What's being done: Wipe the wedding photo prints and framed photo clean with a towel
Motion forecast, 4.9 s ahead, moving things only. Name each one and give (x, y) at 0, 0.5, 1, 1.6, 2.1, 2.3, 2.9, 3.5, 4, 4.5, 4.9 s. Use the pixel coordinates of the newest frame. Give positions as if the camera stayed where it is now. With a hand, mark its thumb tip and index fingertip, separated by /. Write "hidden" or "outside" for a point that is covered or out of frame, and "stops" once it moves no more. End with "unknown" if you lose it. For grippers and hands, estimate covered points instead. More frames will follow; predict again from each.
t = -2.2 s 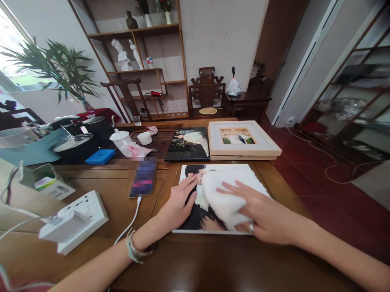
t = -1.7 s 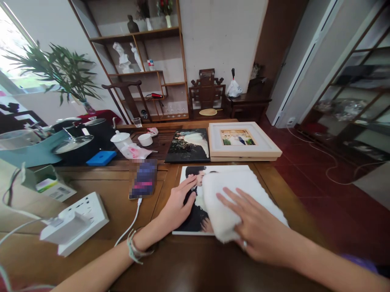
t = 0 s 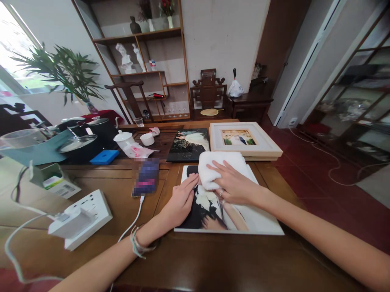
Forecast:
white fluffy towel: (223, 170) (233, 220) (218, 196) (245, 181) (204, 168) (227, 172) (250, 181) (245, 228) (243, 180) (238, 195) (245, 178)
left hand: (192, 190)/(202, 178) (193, 191)/(203, 179) (191, 185)/(197, 171) (202, 194)/(208, 187) (205, 199)/(207, 190) (203, 196)/(208, 188) (202, 195)/(203, 180) (201, 195)/(201, 179) (201, 193)/(201, 178) (199, 190)/(202, 179) (198, 189)/(201, 180)
right hand: (218, 190)/(209, 184) (248, 255)/(224, 243) (216, 227)/(209, 224) (237, 190)/(233, 191) (195, 178)/(196, 182) (224, 185)/(218, 185) (256, 197)/(250, 203) (255, 261)/(230, 245) (241, 200)/(233, 197) (249, 219)/(233, 216) (244, 198)/(236, 198)

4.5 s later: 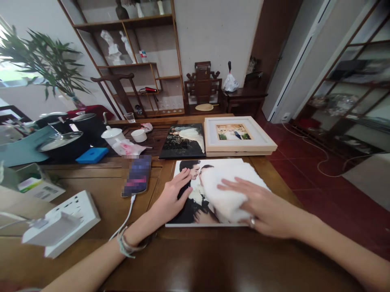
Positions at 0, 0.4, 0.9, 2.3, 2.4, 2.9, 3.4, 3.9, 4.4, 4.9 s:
white fluffy towel: (233, 191) (239, 173) (231, 186) (236, 228) (237, 234) (222, 166) (225, 220) (222, 184) (223, 181) (226, 207)
right hand: (244, 216)/(228, 213) (238, 194)/(231, 194) (241, 208)/(227, 208) (232, 258)/(210, 237) (235, 265)/(209, 245) (215, 185)/(207, 180) (232, 254)/(220, 251) (222, 206)/(211, 204) (227, 202)/(218, 199) (218, 237)/(213, 229)

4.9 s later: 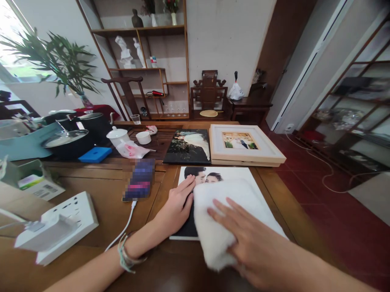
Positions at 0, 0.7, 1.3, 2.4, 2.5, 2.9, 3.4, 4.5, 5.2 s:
white fluffy towel: (233, 221) (224, 177) (233, 201) (237, 186) (217, 177) (227, 176) (272, 173) (244, 176) (245, 196)
left hand: (192, 193)/(200, 181) (193, 194)/(202, 181) (193, 194)/(202, 181) (203, 201)/(208, 192) (203, 200)/(208, 193) (201, 200)/(207, 192) (201, 204)/(203, 182) (197, 198)/(202, 182) (196, 198)/(203, 182)
right hand: (225, 255)/(219, 245) (217, 199)/(210, 195) (239, 227)/(225, 222) (223, 182)/(223, 191) (204, 178)/(206, 187) (225, 187)/(221, 188) (287, 196)/(271, 195) (256, 196)/(242, 196) (266, 223)/(242, 218)

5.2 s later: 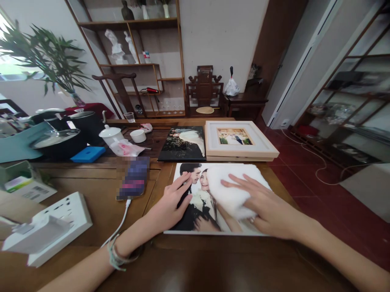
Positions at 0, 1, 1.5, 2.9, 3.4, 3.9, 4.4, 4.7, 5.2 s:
white fluffy towel: (238, 191) (231, 174) (239, 238) (222, 178) (221, 196) (220, 192) (231, 177) (214, 204) (238, 196)
left hand: (190, 195)/(197, 179) (189, 195)/(197, 178) (190, 195)/(196, 179) (189, 194)/(196, 178) (189, 195)/(196, 179) (188, 193)/(196, 177) (187, 193)/(195, 178) (181, 183)/(189, 171) (195, 197)/(200, 185)
right hand: (258, 216)/(235, 212) (231, 192)/(222, 190) (253, 281)/(220, 280) (218, 201)/(208, 197) (230, 222)/(213, 219) (221, 221)/(208, 215) (230, 198)/(217, 194) (210, 240)/(202, 230) (244, 220)/(232, 215)

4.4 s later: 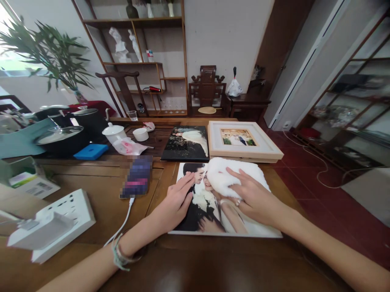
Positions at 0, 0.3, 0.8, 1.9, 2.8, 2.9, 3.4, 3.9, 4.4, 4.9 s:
white fluffy towel: (236, 178) (218, 205) (243, 197) (256, 178) (244, 181) (241, 175) (247, 238) (241, 182) (234, 188) (244, 234)
left hand: (191, 193)/(199, 178) (186, 183)/(193, 171) (199, 197)/(204, 185) (196, 195)/(200, 180) stops
right hand: (235, 199)/(221, 195) (215, 241)/(206, 231) (249, 222)/(237, 217) (263, 193)/(255, 201) (252, 202)/(242, 203) (250, 194)/(237, 194) (275, 282)/(229, 262) (251, 204)/(235, 204) (248, 209)/(227, 207) (258, 264)/(229, 266)

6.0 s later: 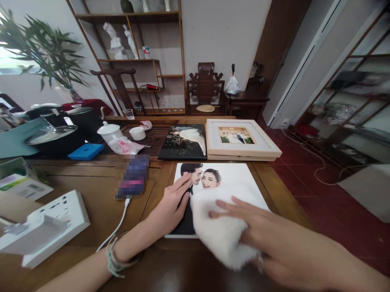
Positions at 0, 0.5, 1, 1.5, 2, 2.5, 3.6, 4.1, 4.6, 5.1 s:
white fluffy towel: (228, 224) (214, 194) (244, 210) (195, 168) (252, 174) (251, 185) (250, 230) (238, 171) (236, 228) (235, 187)
left hand: (188, 193)/(198, 178) (180, 182)/(187, 170) (198, 199)/(201, 187) (202, 208)/(204, 197) (199, 205)/(201, 185) (194, 199)/(198, 181) (194, 199)/(199, 181) (194, 199)/(200, 181) (190, 195)/(198, 180) (190, 195)/(197, 181)
right hand: (246, 252)/(216, 245) (213, 222)/(202, 216) (263, 241)/(234, 228) (194, 180)/(186, 183) (273, 190)/(261, 191) (258, 203)/(259, 215) (263, 260)/(235, 254) (244, 188)/(229, 185) (260, 257)/(225, 248) (242, 211)/(227, 210)

